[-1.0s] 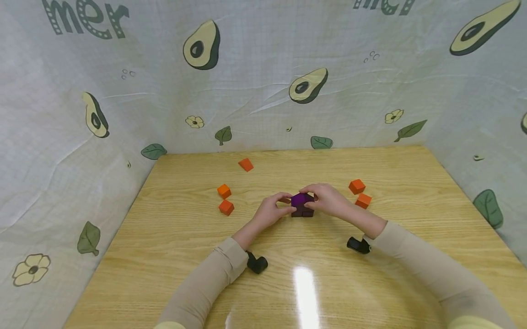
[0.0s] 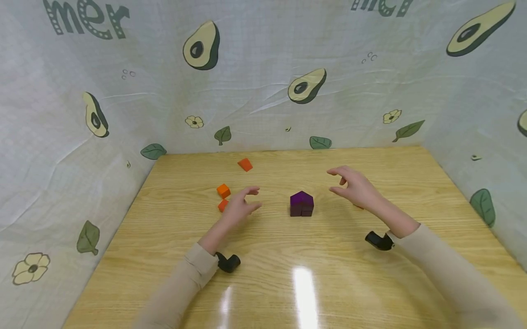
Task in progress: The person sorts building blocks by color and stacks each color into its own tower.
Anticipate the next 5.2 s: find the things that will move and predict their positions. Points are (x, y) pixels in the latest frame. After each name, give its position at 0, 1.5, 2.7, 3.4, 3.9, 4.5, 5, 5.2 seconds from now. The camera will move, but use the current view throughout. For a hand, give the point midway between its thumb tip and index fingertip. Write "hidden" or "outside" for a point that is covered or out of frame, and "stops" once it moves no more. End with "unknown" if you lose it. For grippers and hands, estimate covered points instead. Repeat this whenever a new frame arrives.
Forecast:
red-orange cube block: (223, 206) (225, 207) (240, 216) (247, 220) stops
left hand: (261, 197) (223, 206) (239, 220) (247, 224) stops
right hand: (332, 181) (229, 206) (242, 218) (250, 223) (253, 218) (314, 205) (365, 197) (369, 198)

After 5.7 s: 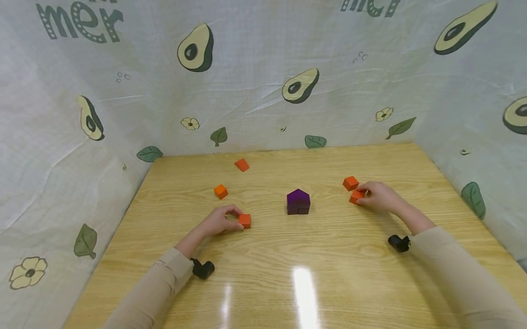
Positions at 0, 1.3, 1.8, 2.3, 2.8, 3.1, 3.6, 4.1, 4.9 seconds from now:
red-orange cube block: (357, 196) (328, 214) (294, 224) (267, 224) (259, 219) (256, 219) stops
right hand: (362, 197) (333, 216) (297, 226) (268, 226) (259, 221) (256, 221) (254, 222) (253, 222) (249, 224)

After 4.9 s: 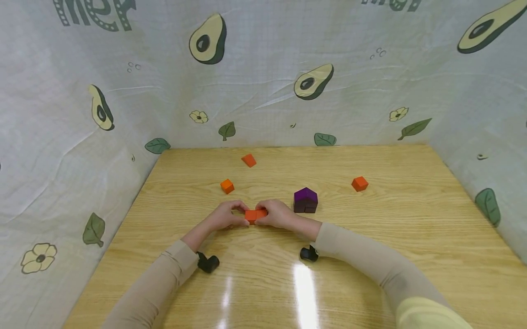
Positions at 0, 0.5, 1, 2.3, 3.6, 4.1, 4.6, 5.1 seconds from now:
bright orange cube block: (227, 186) (227, 186) (227, 186) (227, 187) (247, 210) stops
left hand: (250, 220) (250, 220) (225, 185) (227, 189) (248, 213) stops

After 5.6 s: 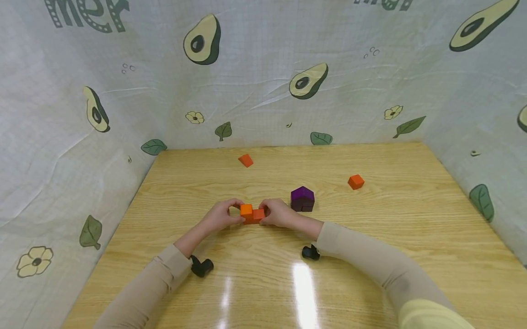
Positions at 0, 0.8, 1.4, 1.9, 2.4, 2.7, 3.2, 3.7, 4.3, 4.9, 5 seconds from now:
right hand: (260, 221) (260, 220) (260, 221) (260, 221) (259, 218) (265, 212) (344, 164) (361, 177) (364, 177) (358, 173) (354, 176)

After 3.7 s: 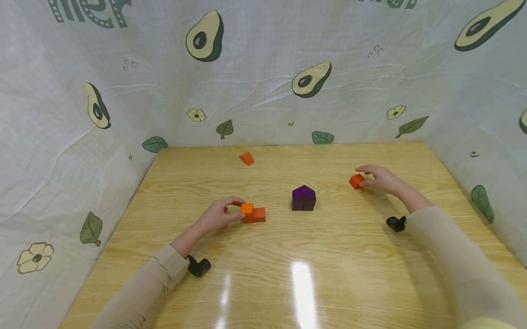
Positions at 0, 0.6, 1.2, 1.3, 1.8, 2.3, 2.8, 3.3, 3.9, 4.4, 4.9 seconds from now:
red-orange cube block: (357, 181) (360, 178) (356, 174) (351, 176) (328, 191) (294, 209) (268, 214) (261, 209) stops
right hand: (363, 177) (366, 177) (360, 173) (357, 175) (333, 193) (298, 211) (268, 216) (260, 211) (257, 211) (264, 215) (262, 216)

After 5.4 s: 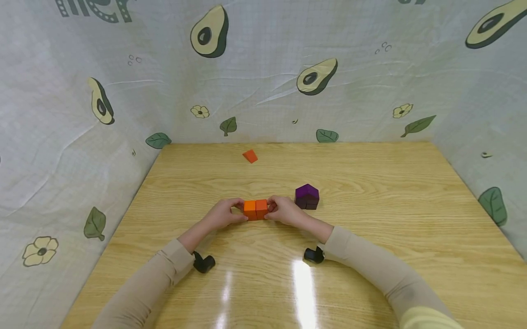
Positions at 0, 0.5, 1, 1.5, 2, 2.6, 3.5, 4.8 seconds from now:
orange triangular block: (249, 156) (249, 156) (249, 156) (249, 156) (249, 156) (249, 156) (249, 159) (251, 190)
left hand: (249, 215) (248, 214) (249, 214) (249, 213) (246, 212) (237, 156) (247, 159) (250, 193)

